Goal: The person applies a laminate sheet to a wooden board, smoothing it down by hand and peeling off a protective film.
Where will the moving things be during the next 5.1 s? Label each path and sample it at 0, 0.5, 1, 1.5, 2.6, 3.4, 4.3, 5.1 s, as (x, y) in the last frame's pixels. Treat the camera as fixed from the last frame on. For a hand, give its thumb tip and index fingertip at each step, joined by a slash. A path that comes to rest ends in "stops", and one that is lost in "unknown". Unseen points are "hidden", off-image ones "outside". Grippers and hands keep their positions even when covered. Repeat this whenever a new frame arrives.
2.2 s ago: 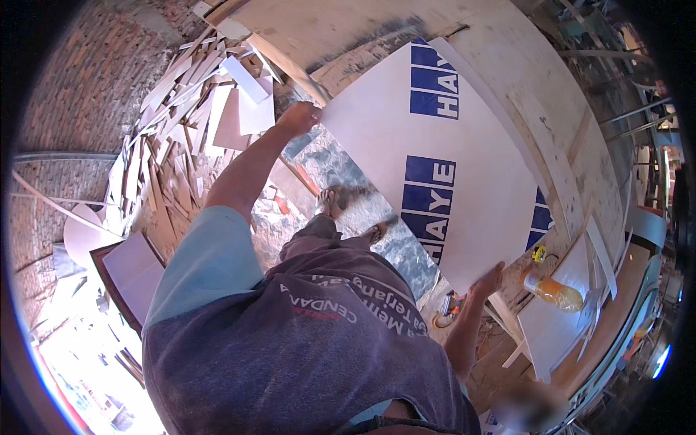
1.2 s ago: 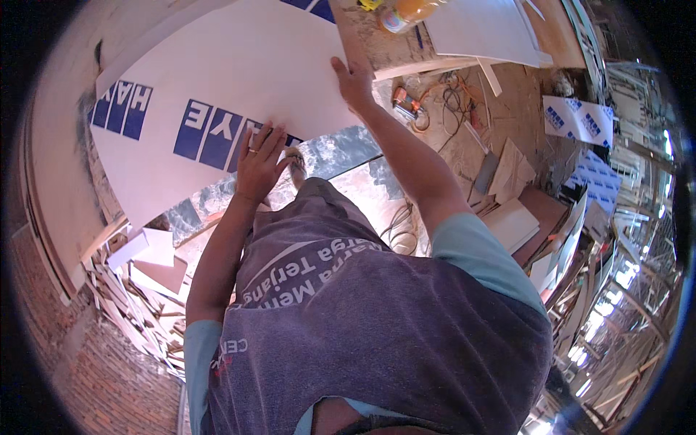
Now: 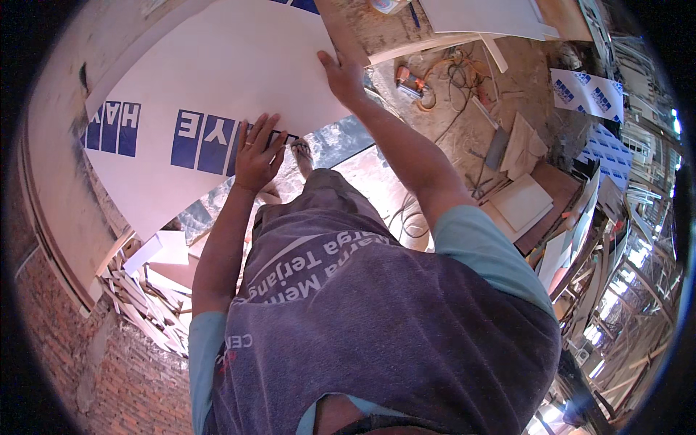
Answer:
white laminate sheet with blue HAYE logos: (207, 92) (204, 93) (198, 87) (198, 89) (208, 92) (206, 95) (206, 92) (230, 73)
left hand: (281, 145)/(286, 132) (282, 147)/(288, 132) (127, 154)/(115, 171) (120, 155)/(115, 165) (114, 157)/(106, 167) (116, 155)/(107, 178) (149, 229)/(130, 216) (241, 29)/(219, 18)
right hand: (319, 54)/(325, 49) (319, 61)/(331, 59) (322, 59)/(335, 56) (327, 65)/(340, 67) (306, 18)/(322, 12) (300, 25)/(320, 21) (346, 125)/(342, 104) (329, 132)/(330, 126)

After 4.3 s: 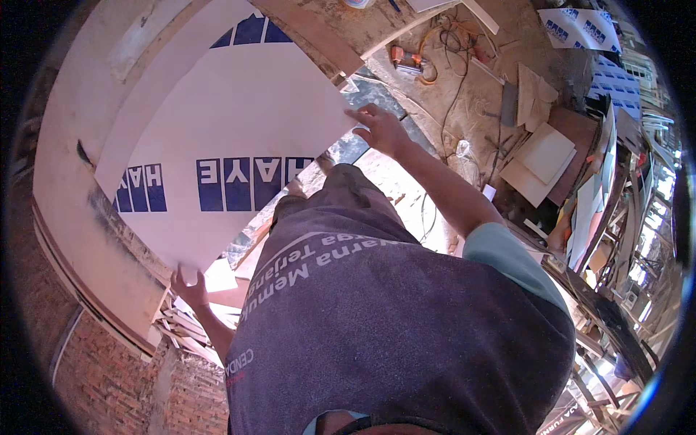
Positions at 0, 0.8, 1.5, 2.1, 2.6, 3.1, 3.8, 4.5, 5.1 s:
white laminate sheet with blue HAYE logos: (212, 136) (229, 114) (243, 119) (248, 119) (226, 110) (196, 146) (198, 146) (199, 143) (212, 134)
left hand: (195, 272)/(173, 265) (224, 68)/(197, 65) (257, 19)/(224, 16) (260, 21)/(227, 14) (156, 152)/(128, 171) (196, 259)/(188, 269) (198, 255)/(193, 270) (200, 259)/(190, 270) (204, 242)/(176, 242)
right hand: (357, 131)/(347, 112) (343, 141)/(342, 134) (341, 129)/(323, 132) (339, 130)/(326, 134) (346, 118)/(347, 110) (358, 106)/(378, 101) (349, 96)/(383, 103) (344, 103)/(379, 103) (351, 138)/(350, 113)

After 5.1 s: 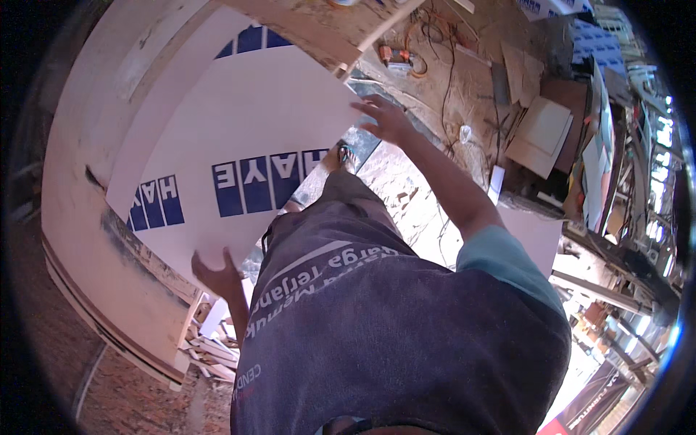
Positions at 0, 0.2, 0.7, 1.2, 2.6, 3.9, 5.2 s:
white laminate sheet with blue HAYE logos: (223, 139) (228, 134) (234, 124) (215, 153) (220, 145) (218, 171) (240, 129)
left hand: (226, 251)/(197, 253) (259, 207)/(233, 195) (197, 201)/(178, 213) (155, 222)/(151, 237) (149, 214)/(149, 230) (238, 267)/(225, 264) (235, 55)/(213, 52)
right hand: (360, 125)/(354, 101) (353, 124)/(342, 109) (343, 108)/(343, 87) (272, 35)/(281, 21) (270, 34)/(289, 19) (349, 123)/(329, 121) (331, 129)/(335, 137)

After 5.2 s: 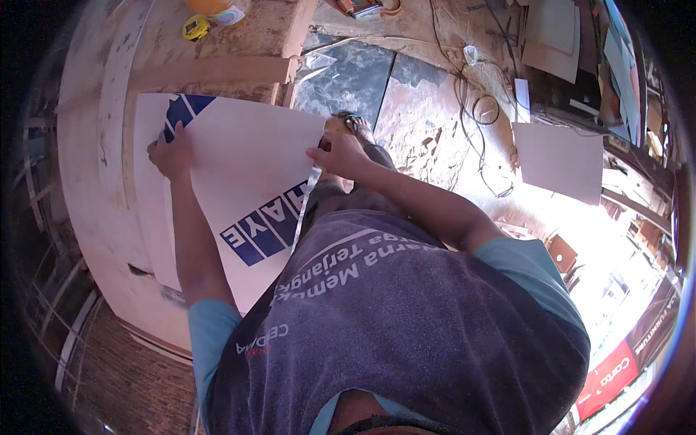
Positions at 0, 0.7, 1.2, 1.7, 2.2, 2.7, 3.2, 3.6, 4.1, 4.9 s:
white laminate sheet with blue HAYE logos: (228, 190) (226, 186) (215, 186) (218, 205) (214, 200) (205, 212) stops
left hand: (182, 124)/(163, 131) (187, 120)/(164, 135) (191, 171)/(163, 191) (229, 288)/(232, 301) (227, 291)/(230, 302) (216, 286)/(210, 303) (256, 295)/(247, 313) (260, 297)/(252, 313) (269, 263)/(255, 287) (333, 306)/(332, 315)
right hand: (311, 151)/(320, 151) (306, 139)/(322, 155) (299, 113)/(305, 94) (231, 100)/(238, 73) (231, 100)/(242, 76) (179, 125)/(161, 97) (246, 137)/(216, 108) (277, 152)/(249, 126) (260, 139)/(234, 118) (175, 81)/(176, 76)

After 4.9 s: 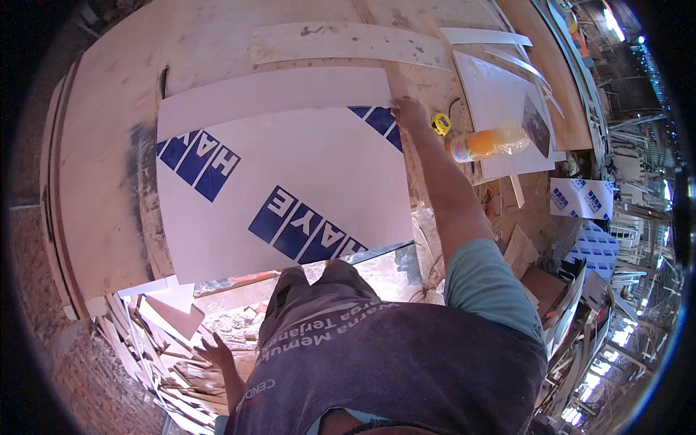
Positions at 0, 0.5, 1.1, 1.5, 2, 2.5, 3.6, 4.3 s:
left hand: (215, 333)/(200, 338) (213, 327)/(201, 333) (218, 317)/(201, 316) (230, 324)/(211, 324) (226, 332)/(207, 331) (218, 322)/(201, 322) (272, 233)/(249, 206) (270, 237)/(243, 209)
right hand: (393, 109)/(394, 107) (395, 115)/(396, 112) (387, 113)/(396, 104) (384, 108)/(386, 110) (383, 110)/(385, 109) (387, 110)/(389, 110) (396, 127)/(399, 118) (392, 123)/(393, 122)

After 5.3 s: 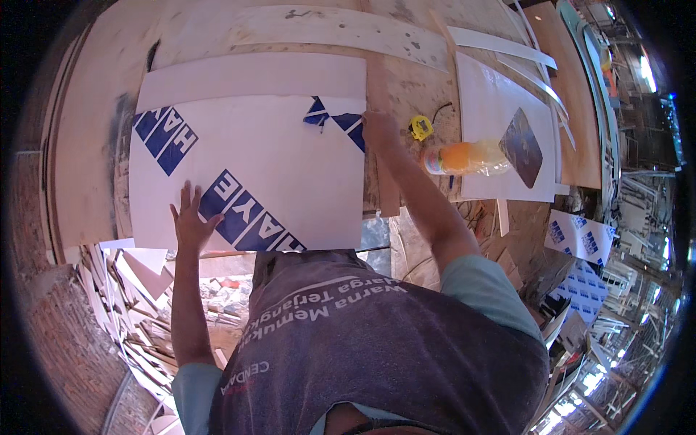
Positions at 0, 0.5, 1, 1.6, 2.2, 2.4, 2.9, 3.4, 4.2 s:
piece of blue and clear protective film: (335, 116) (338, 115) (338, 116) (339, 114) (337, 116) (329, 114) (326, 99) (326, 103) (286, 129)
right hand: (365, 121)/(366, 120) (369, 116)/(370, 115) (364, 114)/(366, 114) (363, 115)/(367, 107) (354, 119)/(357, 112) (340, 122)/(350, 114) (328, 106)/(334, 102) (329, 103)/(334, 102) (267, 165)/(261, 166)

